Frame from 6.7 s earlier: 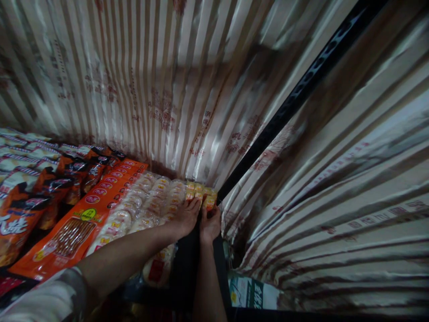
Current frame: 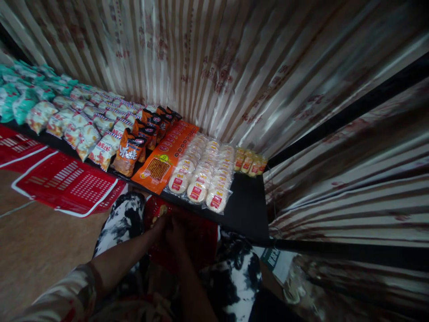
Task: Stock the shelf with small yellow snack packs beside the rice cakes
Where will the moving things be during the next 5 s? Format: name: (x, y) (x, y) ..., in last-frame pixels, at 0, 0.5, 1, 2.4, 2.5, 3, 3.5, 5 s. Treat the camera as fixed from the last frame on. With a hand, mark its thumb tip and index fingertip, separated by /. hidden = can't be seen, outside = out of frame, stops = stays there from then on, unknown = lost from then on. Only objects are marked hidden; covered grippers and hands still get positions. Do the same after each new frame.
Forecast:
small yellow snack pack: hidden hidden hidden (209, 230) (215, 226) (248, 213) (257, 195) (272, 170)
right hand: (168, 228)/(167, 216) (172, 232)/(172, 218) (177, 240)/(170, 223) (212, 235)/(213, 224) (218, 232)/(219, 224) (249, 213)/(250, 208) (260, 196)/(259, 191) (264, 185)/(266, 178)

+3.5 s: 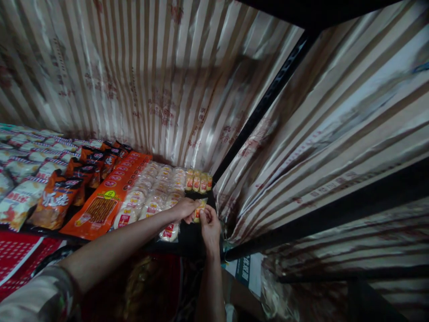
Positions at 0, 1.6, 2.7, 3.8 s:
small yellow snack pack: (200, 210) (214, 184) (211, 185) (210, 185)
left hand: (203, 200)/(197, 213) (211, 186)/(211, 188) (208, 186)/(210, 185) (201, 194)/(204, 193)
right hand: (202, 211)/(203, 206) (211, 199)/(212, 192) (206, 198)/(209, 190) (204, 199)/(207, 189)

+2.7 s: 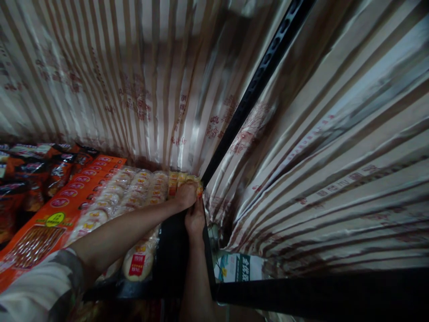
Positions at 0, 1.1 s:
left hand: (193, 192)/(197, 190) (186, 203)/(190, 201)

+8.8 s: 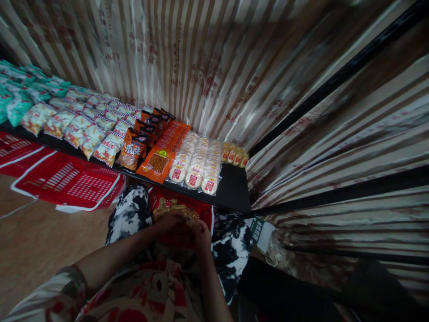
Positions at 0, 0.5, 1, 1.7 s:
small yellow snack pack: (192, 221) (196, 214) (202, 209) (227, 200)
left hand: (179, 221)/(185, 219) (189, 213)/(192, 216) unknown
right hand: (193, 223)/(195, 220) (199, 224)/(199, 217) (195, 225)/(191, 219) (222, 207)/(229, 202)

